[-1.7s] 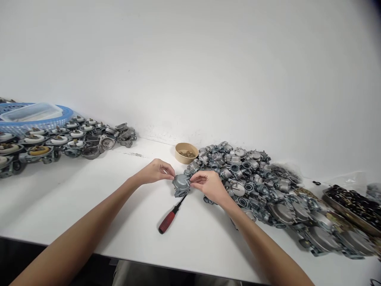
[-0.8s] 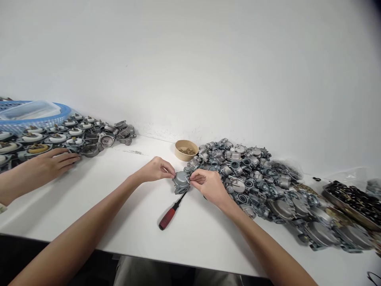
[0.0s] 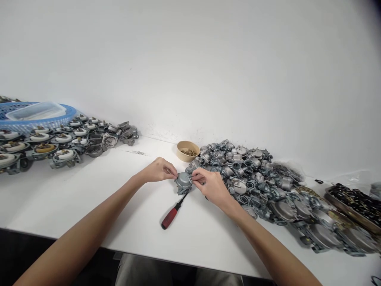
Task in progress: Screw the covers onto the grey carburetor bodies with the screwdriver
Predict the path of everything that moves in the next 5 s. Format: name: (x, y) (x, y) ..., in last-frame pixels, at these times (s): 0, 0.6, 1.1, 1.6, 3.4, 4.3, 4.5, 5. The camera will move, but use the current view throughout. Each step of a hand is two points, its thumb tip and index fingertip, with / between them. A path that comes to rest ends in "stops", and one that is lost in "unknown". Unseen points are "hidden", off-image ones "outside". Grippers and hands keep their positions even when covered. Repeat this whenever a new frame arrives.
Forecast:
red and black screwdriver: (173, 214) (173, 214) (173, 214) (183, 204) (220, 175) (218, 172) (218, 167) (216, 165)
grey carburetor body with cover: (184, 183) (184, 183) (183, 181) (185, 180) (191, 190) stops
left hand: (177, 178)/(178, 178) (177, 178)/(178, 177) (184, 192)/(190, 167) (187, 190)/(193, 172) (195, 199)/(199, 184) stops
right hand: (195, 182)/(192, 179) (191, 184)/(193, 183) (186, 207)/(179, 208) (194, 204)/(175, 199) (226, 175)/(218, 171) (219, 176)/(212, 165) (222, 167)/(214, 154) (215, 170)/(214, 156)

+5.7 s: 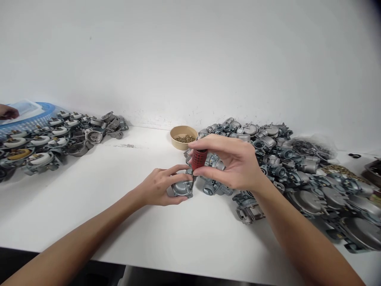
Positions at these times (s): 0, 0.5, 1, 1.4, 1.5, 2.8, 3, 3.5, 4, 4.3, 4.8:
right hand: (198, 169)/(190, 147) (200, 170)/(188, 147) (197, 167)/(190, 147) (202, 164)/(189, 147) (195, 169)/(192, 152) (201, 167)/(186, 147) (197, 172)/(190, 156) (203, 167)/(187, 147) (196, 173)/(190, 153) (198, 172)/(189, 151) (194, 171)/(187, 154)

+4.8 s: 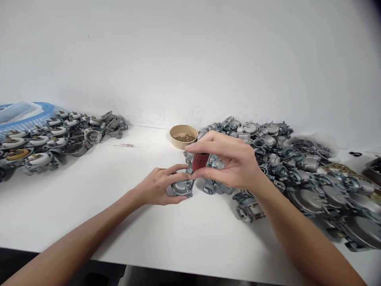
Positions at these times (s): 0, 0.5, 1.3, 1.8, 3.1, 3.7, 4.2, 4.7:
red and black screwdriver: (199, 163) (198, 163) (198, 162) (211, 151) (199, 165) (201, 163) (199, 166) (200, 167)
left hand: (185, 195)/(190, 178) (185, 194)/(191, 179) (185, 197)/(189, 180) (183, 203)/(187, 172) (184, 207)/(190, 177) (184, 203)/(188, 178) stops
right hand: (194, 170)/(186, 153) (193, 171)/(186, 150) (201, 167)/(186, 147) (204, 161)/(211, 127) (204, 171)/(188, 147) (197, 174)/(189, 152) (204, 169)/(187, 150) (196, 179)/(190, 159)

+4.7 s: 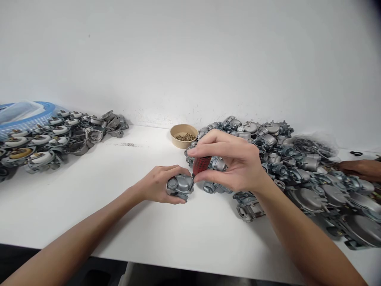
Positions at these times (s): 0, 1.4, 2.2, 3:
right hand: (197, 177)/(190, 158) (198, 173)/(190, 153) (195, 171)/(188, 157) (200, 169)/(193, 155)

